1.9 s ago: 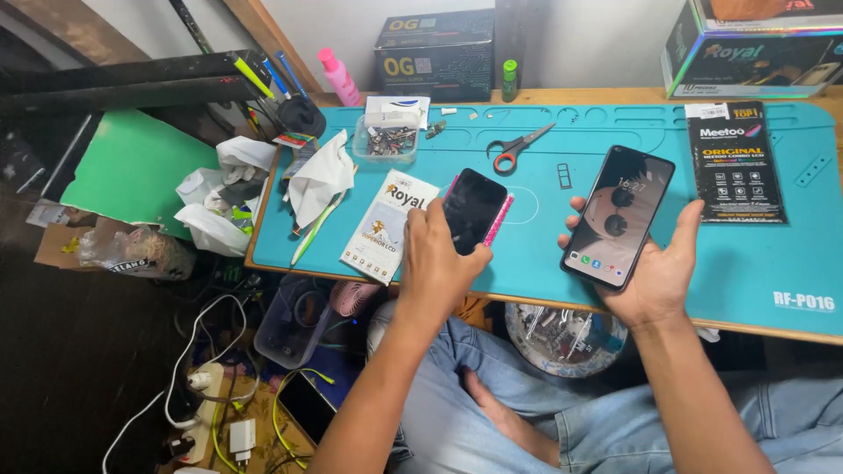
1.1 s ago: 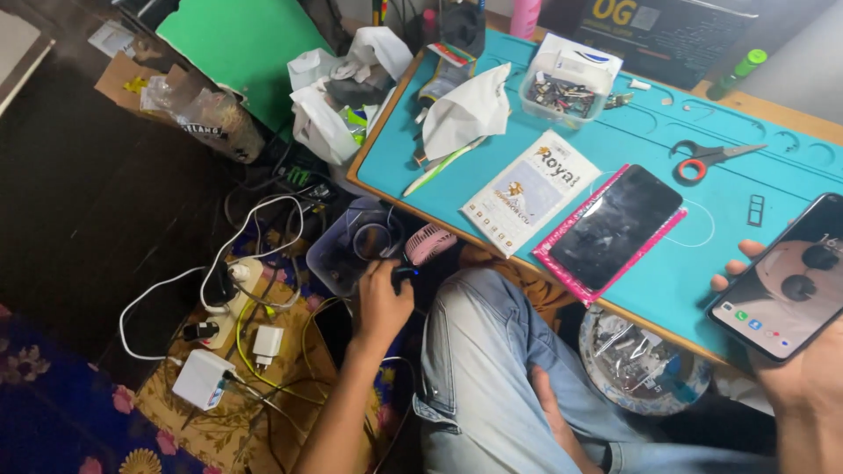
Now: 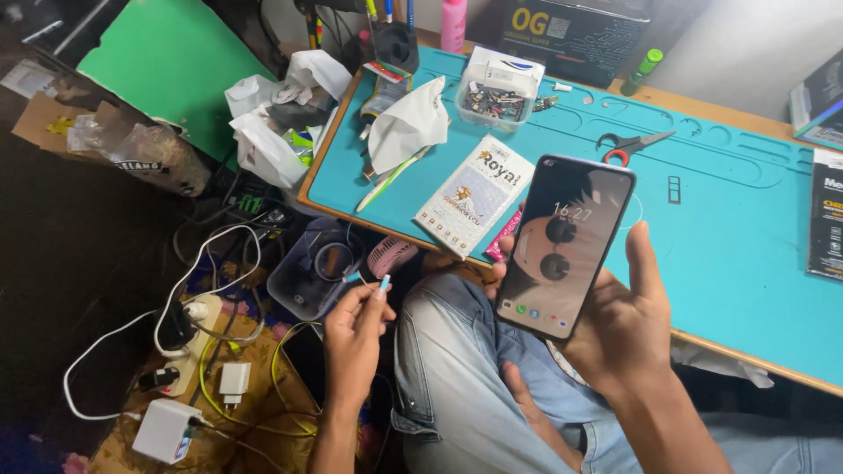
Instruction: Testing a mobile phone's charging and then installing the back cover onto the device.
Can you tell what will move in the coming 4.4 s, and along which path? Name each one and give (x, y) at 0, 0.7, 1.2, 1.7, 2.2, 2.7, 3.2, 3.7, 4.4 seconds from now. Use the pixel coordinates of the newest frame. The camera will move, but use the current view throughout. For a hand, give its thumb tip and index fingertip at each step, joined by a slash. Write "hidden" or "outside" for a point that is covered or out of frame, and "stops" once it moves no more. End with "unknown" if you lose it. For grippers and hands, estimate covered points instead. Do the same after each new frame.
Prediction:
smartphone with cartoon wallpaper: (565, 246) (497, 194) (495, 192) (493, 193) (492, 192) (494, 193) (497, 193) (498, 192) (493, 195)
charging cable with blue plugs: (382, 286) (438, 272) (443, 275) (443, 279) (434, 276) (435, 274) (440, 271) (443, 277) (448, 283)
left hand: (379, 292)/(390, 291) (433, 279)/(445, 294) (436, 280)/(447, 299) (436, 283)/(445, 302) (377, 262)/(377, 235) (379, 227)/(385, 196) (419, 238)/(413, 208) (420, 270)/(396, 231) (445, 290)/(458, 288)
right hand: (636, 225)/(526, 229) (558, 172)/(478, 149) (556, 168)/(473, 147) (554, 172)/(473, 147) (553, 176)/(474, 150) (551, 180)/(462, 176) (549, 179)/(468, 172) (554, 173)/(472, 155) (549, 172)/(458, 156)

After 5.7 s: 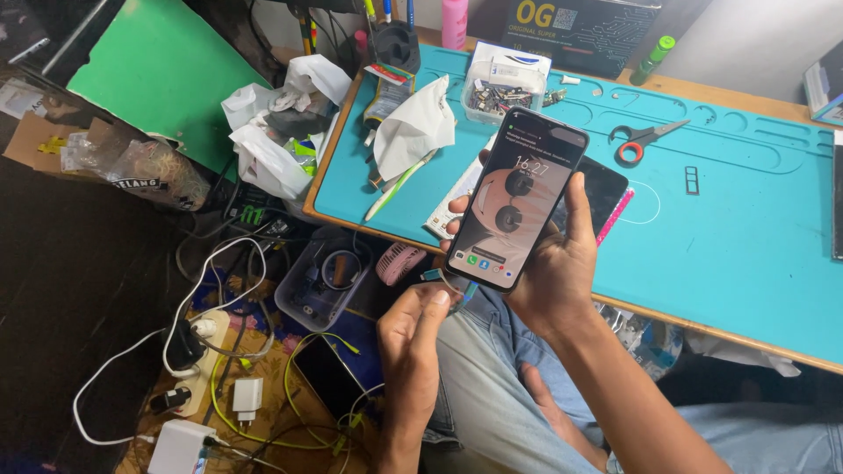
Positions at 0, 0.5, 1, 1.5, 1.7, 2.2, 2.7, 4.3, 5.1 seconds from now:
smartphone with cartoon wallpaper: (516, 199) (517, 199) (518, 195) (498, 179) (488, 184) (486, 191) (456, 193) (459, 196) (466, 192)
charging cable with blue plugs: (468, 294) (468, 293) (467, 291) hidden hidden hidden hidden (434, 258) (434, 258)
left hand: (439, 293)/(462, 298) (422, 292)/(440, 287) (414, 286)/(415, 271) (503, 245)/(451, 177) (495, 242)/(458, 227) (491, 242)/(450, 206) (467, 236)/(424, 206) (431, 319)/(402, 292) (484, 248)/(443, 210)
right hand: (577, 172)/(482, 160) (577, 170)/(482, 159) (578, 169)/(481, 156) (545, 154)/(458, 164) (538, 159)/(460, 180) (523, 170)/(536, 152) (497, 176)/(502, 148) (807, 266)/(792, 262) (806, 265)/(794, 260)

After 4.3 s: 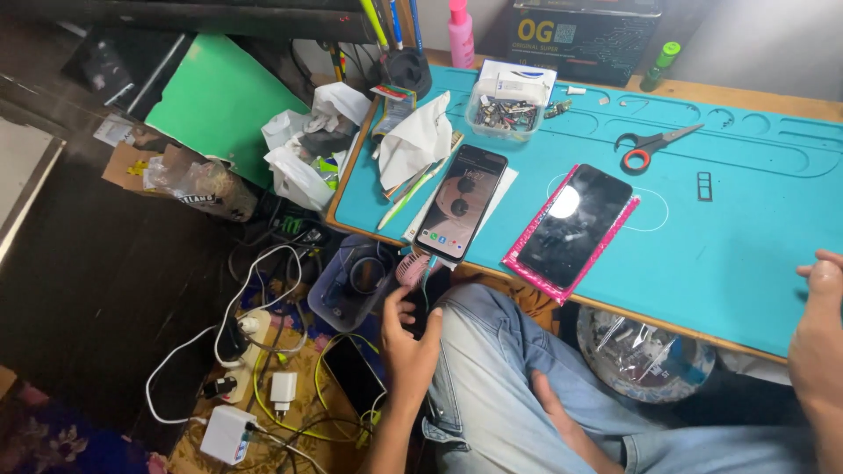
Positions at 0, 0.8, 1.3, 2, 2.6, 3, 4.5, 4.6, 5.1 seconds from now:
black phone with open back: (574, 225) (574, 225) (574, 225) (585, 221) (651, 221) (805, 259) (755, 250) stops
phone battery with white label: hidden hidden hidden hidden hidden (790, 263) (742, 263) (743, 264) (750, 262)
left hand: (434, 316)/(409, 290) (475, 248)/(434, 213) (488, 269)/(454, 247) (597, 259)/(561, 207) (664, 273)/(617, 200) (833, 354)/(833, 280) (713, 228)/(722, 217) (708, 227)/(719, 217) (722, 227)/(731, 219)
right hand: (825, 268)/(812, 264) (821, 267)/(811, 261) (815, 265)/(808, 260) (808, 271)/(802, 264) (764, 281)/(774, 237) (832, 263)/(740, 238) (745, 264)/(748, 216) (746, 263)/(748, 216) (748, 261)/(751, 210)

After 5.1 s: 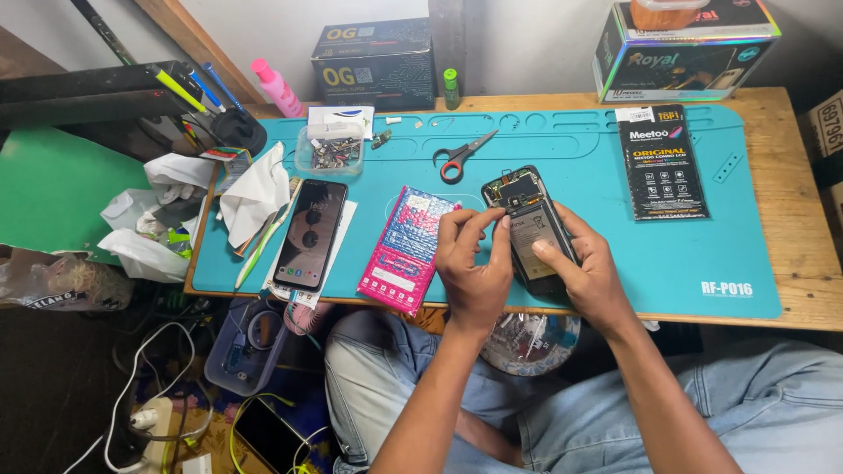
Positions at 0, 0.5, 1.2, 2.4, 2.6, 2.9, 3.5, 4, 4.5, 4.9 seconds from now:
right hand: (531, 241)/(527, 197) (558, 236)/(517, 209) (562, 244)/(518, 219) (569, 238)/(526, 212) (567, 233)/(528, 209) (570, 235)/(529, 212) (565, 237)/(523, 217) (565, 240)/(518, 220) (566, 235)/(523, 206) (571, 227)/(528, 200)

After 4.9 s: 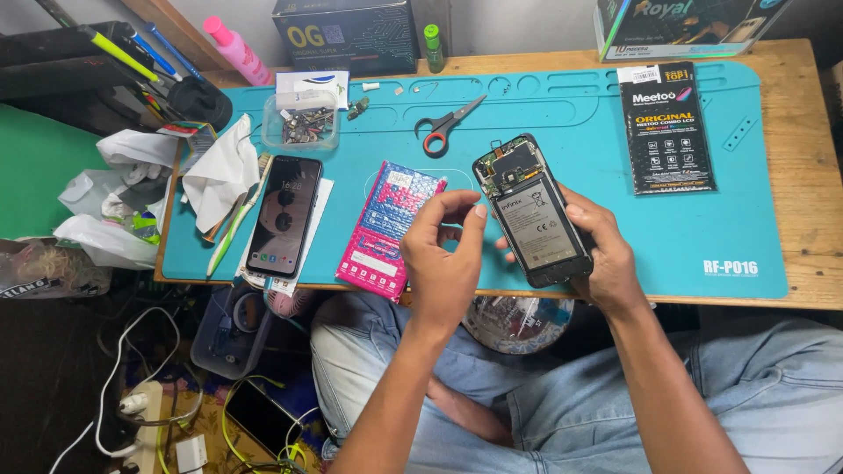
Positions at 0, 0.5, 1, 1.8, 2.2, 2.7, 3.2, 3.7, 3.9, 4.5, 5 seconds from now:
black phone with open back: (532, 211) (531, 209) (538, 199) (546, 195) (548, 193) (555, 193) (559, 188) (561, 186) (559, 186) (565, 187) (561, 193)
phone battery with white label: (536, 225) (536, 224) (541, 222) (385, 226) (401, 228) (393, 236) stops
left hand: (478, 208)/(479, 197) (492, 216)/(497, 201) (500, 225)/(495, 204) (413, 242)/(361, 188) (426, 238)/(388, 194) (478, 249)/(485, 224) (501, 256)/(487, 224) (479, 254)/(481, 235) (482, 236)/(482, 234) (524, 304)/(518, 304) (532, 306)/(530, 315)
right hand: (563, 210)/(516, 179) (563, 205)/(524, 173) (575, 207)/(538, 171) (581, 195)/(538, 156) (582, 195)/(546, 155) (589, 194)/(555, 154) (596, 188)/(562, 149) (597, 188)/(562, 147) (595, 188)/(559, 147) (598, 187)/(568, 146) (597, 191)/(567, 153)

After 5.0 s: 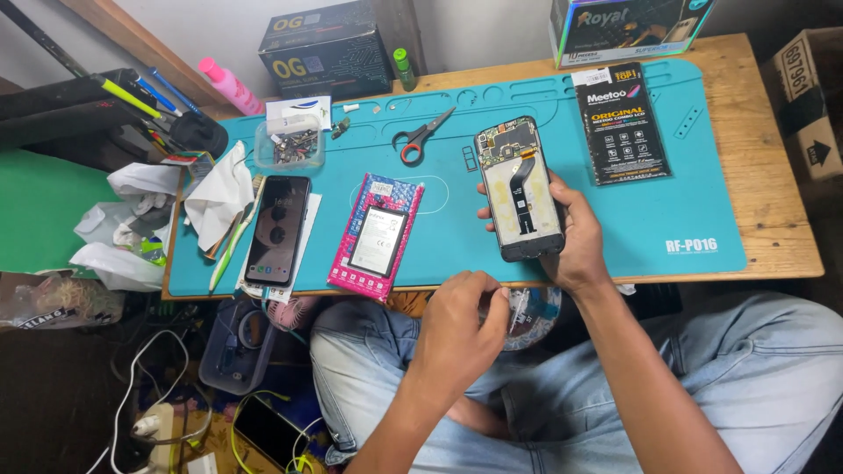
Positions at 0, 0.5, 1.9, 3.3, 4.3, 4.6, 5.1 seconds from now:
black phone with open back: (519, 188) (626, 100) (698, 92) hidden (716, 105) stops
black Meetoo LCD package: (620, 124) (620, 124) (675, 93) hidden (698, 107) stops
small black SIM tray: (469, 158) (469, 158) (469, 158) (379, 228) (334, 202) (322, 196) (322, 196)
left hand: (499, 293)/(498, 302) (506, 309)/(504, 322) (498, 325)/(496, 333) (341, 280)/(329, 257) (327, 214)/(310, 199) (382, 261)/(342, 227) (376, 249)/(348, 215)
right hand: (547, 183)/(522, 152) (602, 126)/(629, 74) (673, 115)/(709, 75) (372, 227)/(379, 221) (480, 197)/(484, 184) (504, 202)/(503, 196) (537, 192)/(534, 189)

